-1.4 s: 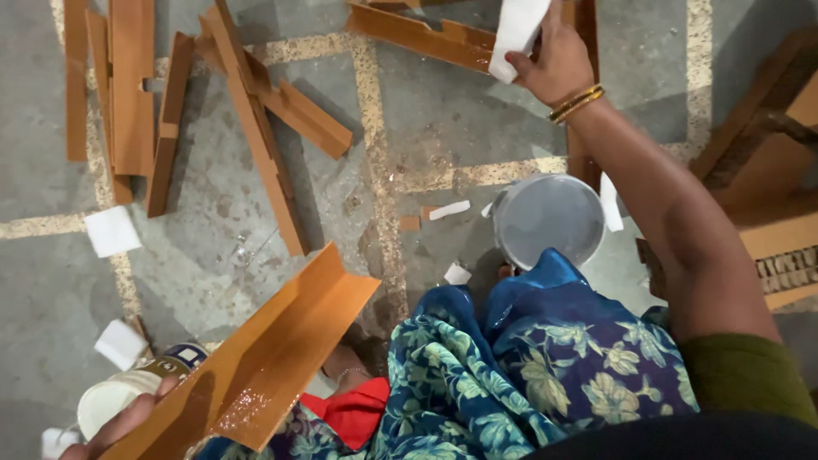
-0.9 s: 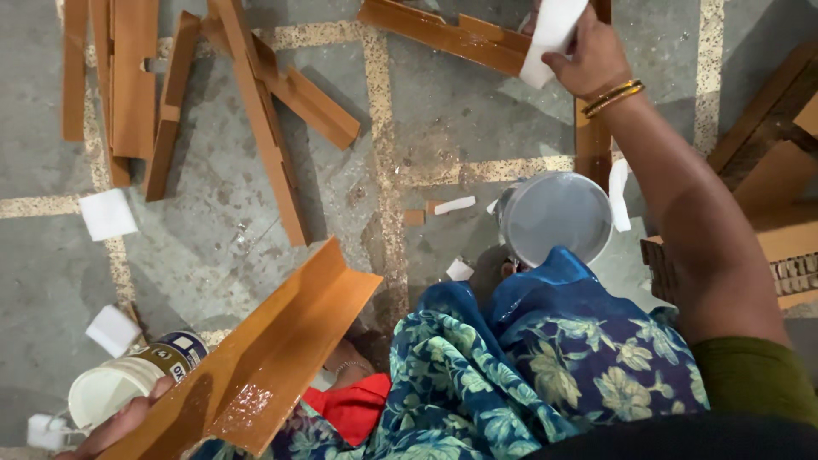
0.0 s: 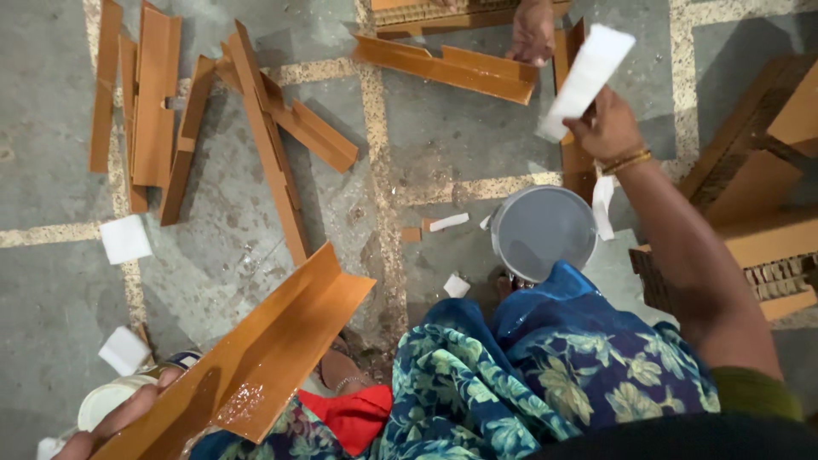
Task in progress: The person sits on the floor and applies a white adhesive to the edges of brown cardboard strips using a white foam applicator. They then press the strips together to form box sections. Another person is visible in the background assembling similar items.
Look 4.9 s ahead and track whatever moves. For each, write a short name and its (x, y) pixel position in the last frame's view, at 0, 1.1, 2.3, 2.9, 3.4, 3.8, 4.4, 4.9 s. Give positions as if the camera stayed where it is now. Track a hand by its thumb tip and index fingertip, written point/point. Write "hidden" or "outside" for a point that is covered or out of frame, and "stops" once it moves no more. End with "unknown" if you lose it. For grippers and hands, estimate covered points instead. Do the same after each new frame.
brown cardboard angle strip: (243, 364) (145, 455) outside (360, 411) (361, 288) (365, 237) (300, 208) (380, 232)
long white foam strip: (587, 80) (670, 162) (513, 222) (510, 232) (527, 242) (568, 183) (569, 188) (628, 198)
left hand: (74, 417)/(132, 374) (299, 404)/(217, 322) (369, 392)/(346, 378) (355, 356)/(351, 334) (354, 261)/(352, 226) (403, 222)/(372, 182) (281, 228)/(305, 193) (355, 225)/(404, 223)
right hand: (563, 121)/(584, 92) (636, 224)/(638, 188) (443, 341)/(426, 313) (454, 336)/(443, 317) (474, 343)/(459, 304) (503, 270)/(496, 220) (545, 217)/(548, 196) (586, 185)/(599, 166)

